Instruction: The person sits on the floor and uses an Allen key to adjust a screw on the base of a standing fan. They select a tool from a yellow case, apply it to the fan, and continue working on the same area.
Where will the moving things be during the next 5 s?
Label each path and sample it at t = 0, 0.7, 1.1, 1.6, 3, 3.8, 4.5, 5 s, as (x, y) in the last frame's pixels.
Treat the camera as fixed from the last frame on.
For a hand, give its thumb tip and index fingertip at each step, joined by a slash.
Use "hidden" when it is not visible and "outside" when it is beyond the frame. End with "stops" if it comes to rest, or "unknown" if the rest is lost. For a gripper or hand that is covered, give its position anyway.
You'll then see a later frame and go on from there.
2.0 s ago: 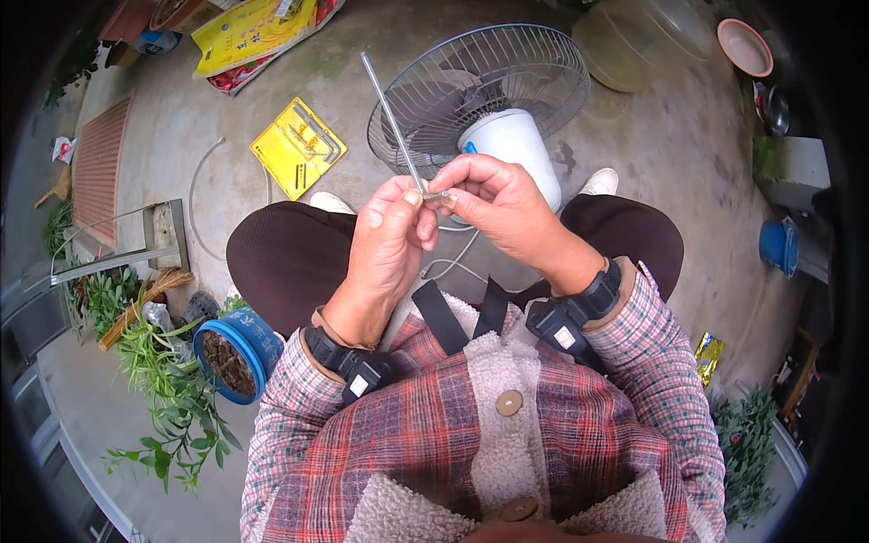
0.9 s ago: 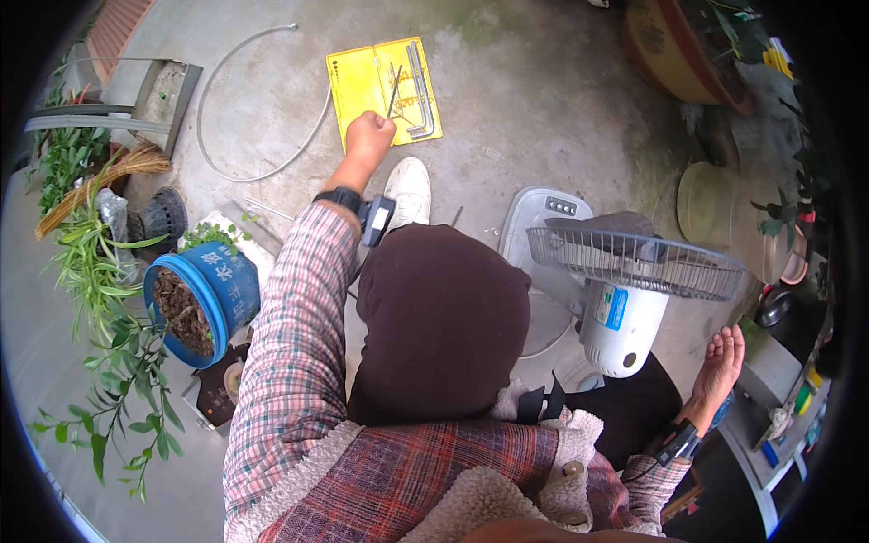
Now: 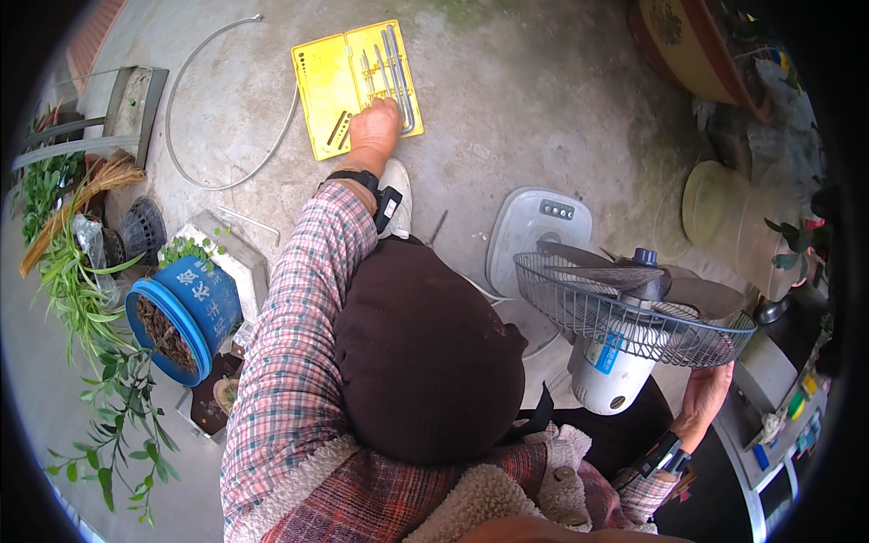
thicker silver Allen key: (251, 221) (251, 221) (251, 221) (251, 221) (251, 221) (251, 221) (241, 220) (110, 212)
left hand: (395, 112)/(385, 113) (388, 104)/(375, 108) (386, 112)/(375, 115) (390, 120)/(378, 121) (391, 100)/(382, 106) (389, 98)/(380, 87) (263, 223)/(261, 233) (105, 411)/(124, 403)
right hand: (722, 354)/(724, 336) (725, 350)/(722, 332) (725, 349)/(723, 332) (725, 348)/(723, 331) (728, 345)/(723, 327) (725, 340)/(720, 321) (720, 365)/(721, 343) (724, 481)/(735, 456)

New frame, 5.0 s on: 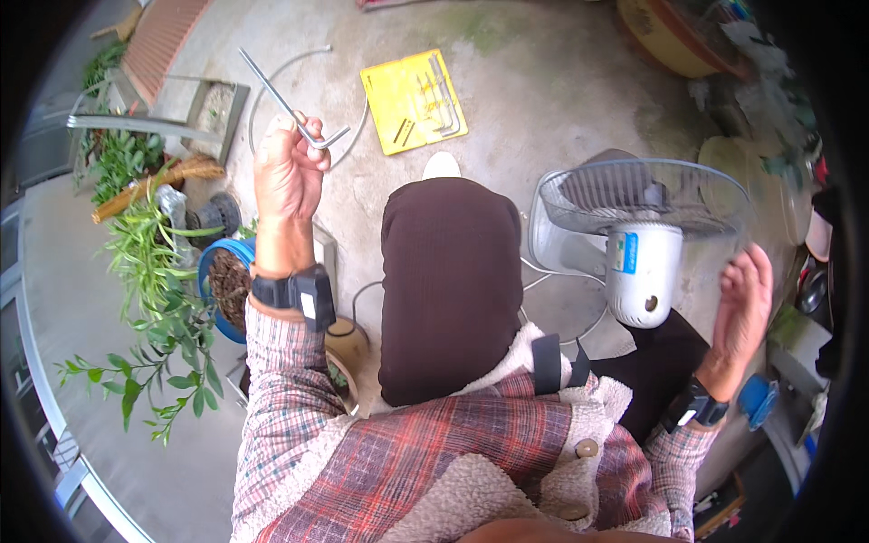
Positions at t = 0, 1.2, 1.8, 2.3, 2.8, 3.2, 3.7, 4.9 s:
white electric fan with wire guard: (631, 231) (631, 231) (629, 219) (635, 229) (657, 243) (667, 241) (674, 243) (675, 248)
thicker silver Allen key: (285, 106) (750, 373) (627, 212) (614, 203) (665, 233) (644, 236) (625, 239) (634, 239)
left hand: (294, 124)/(307, 127) (704, 332)/(703, 331) (612, 184)/(614, 188) (606, 188)/(615, 198) (658, 203)/(662, 210) (629, 201)/(629, 202) (634, 254)/(630, 260) (646, 248)/(639, 252)
right hand: (749, 267)/(748, 248) (707, 369)/(708, 360) (665, 305)/(687, 272) (663, 295)/(672, 274) (675, 286)/(685, 270) (694, 270)/(693, 259) (709, 263)/(699, 257) (708, 259)/(699, 253)

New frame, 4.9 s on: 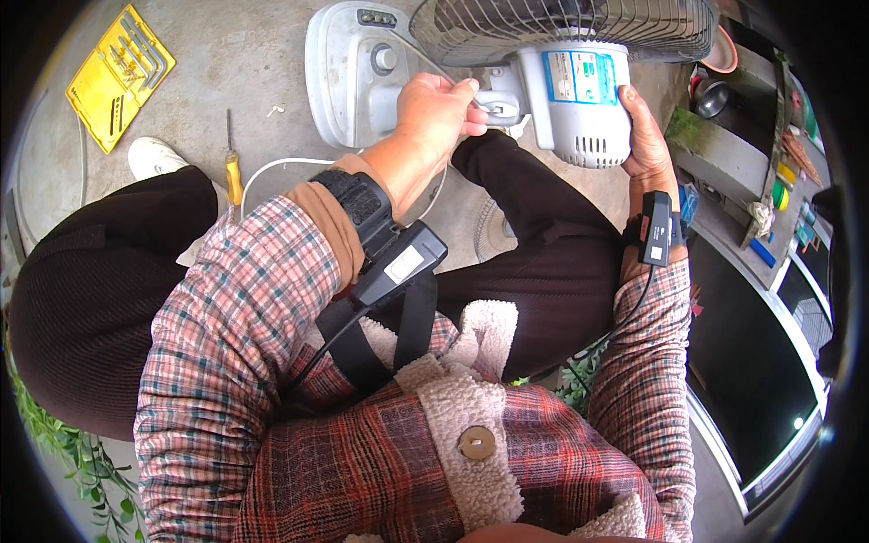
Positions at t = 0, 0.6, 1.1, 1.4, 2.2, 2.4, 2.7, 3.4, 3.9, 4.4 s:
white electric fan with wire guard: (540, 71) (540, 69) (540, 59) (541, 55) (635, 3) outside outside (394, 3) stops
thicker silver Allen key: (437, 71) (432, 73) (425, 60) (379, 45) hidden hidden (86, 129) (104, 72) stops
left hand: (476, 80)/(464, 91) (460, 86)/(447, 94) (453, 76)/(440, 82) (405, 52)/(393, 59) unknown
right hand: (624, 86)/(596, 75) (627, 87)/(595, 78) (627, 83)/(597, 72) (635, 73)/(602, 59) (705, 113)/(667, 53) (513, 26)/(593, 9) outside outside/(523, 0) outside/(523, 0) outside/(523, 3)

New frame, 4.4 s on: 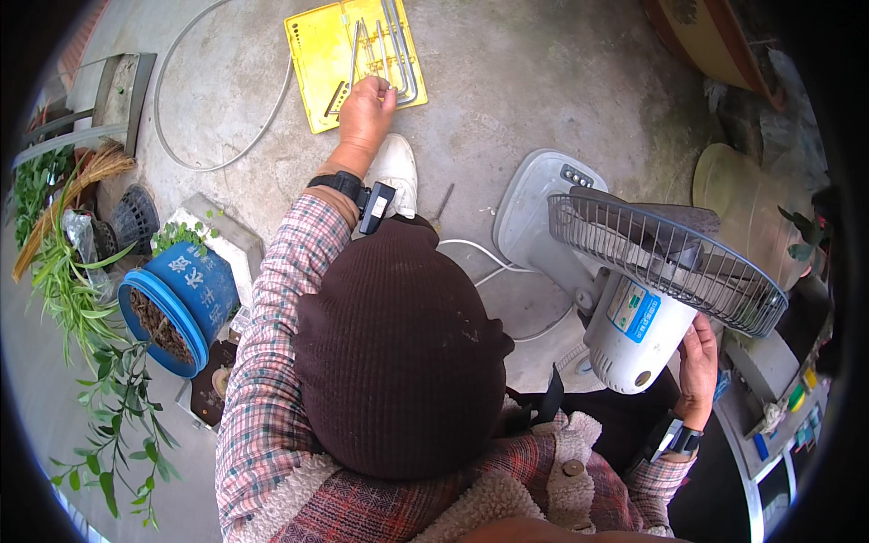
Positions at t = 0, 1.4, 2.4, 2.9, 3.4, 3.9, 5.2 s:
thinner silver Allen key: (383, 54) (380, 55) (376, 54) (380, 52) (366, 51) (373, 49) (374, 51)
left hand: (393, 92)/(383, 90) (383, 101)/(377, 98) (383, 95)/(377, 89) (382, 95)/(378, 86) (355, 90)/(354, 79) (385, 79)/(371, 82) (398, 70)/(387, 75)
right hand: (690, 325)/(680, 316) (689, 320)/(677, 313) (686, 321)/(678, 309) (689, 321)/(678, 315) (698, 342)/(690, 327) (704, 337)/(695, 327) (712, 327)/(704, 325)

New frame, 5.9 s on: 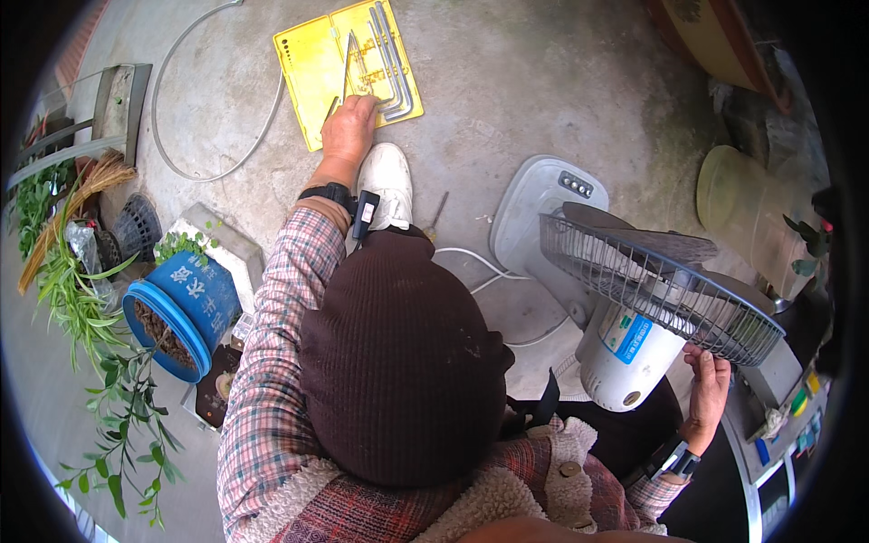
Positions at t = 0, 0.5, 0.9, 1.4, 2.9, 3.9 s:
thicker silver Allen key: (345, 73) (345, 73) (339, 74) (345, 78) (384, 58) (410, 70)
left hand: (374, 110)/(373, 102) (377, 105)/(371, 106) (348, 97)/(343, 95) (399, 93)/(395, 91) (379, 75)/(371, 84) (369, 85)/(368, 76)

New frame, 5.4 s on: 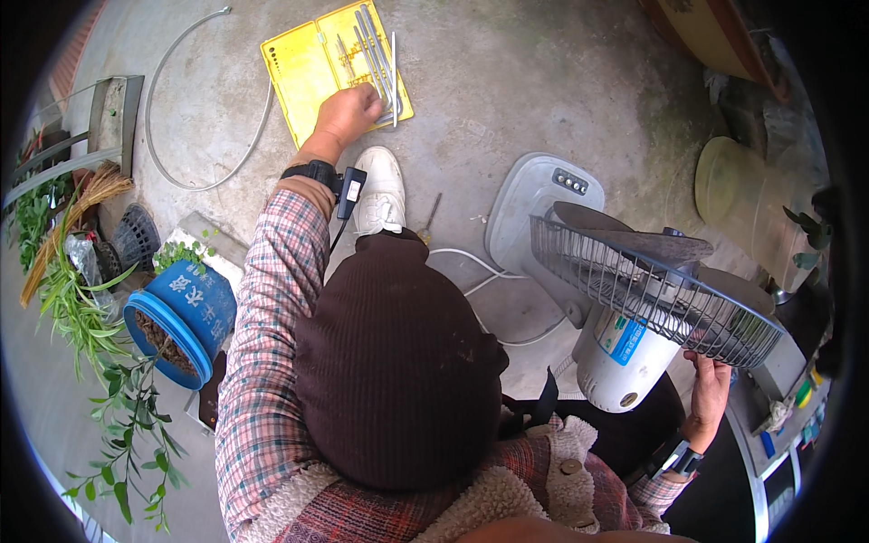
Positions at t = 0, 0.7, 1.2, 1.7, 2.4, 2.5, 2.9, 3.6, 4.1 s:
thinner silver Allen key: (367, 65) (332, 92) (338, 80) stops
thicker silver Allen key: (394, 81) (394, 81) (399, 81) (361, 65) (369, 64) stops
left hand: (379, 100)/(370, 102) (332, 135)/(323, 137) (399, 121)/(384, 126) (368, 98)/(356, 109) (383, 107)/(370, 106) (377, 107)/(369, 102) (374, 90)/(373, 70) (385, 104)/(370, 64) (386, 105)/(372, 57)

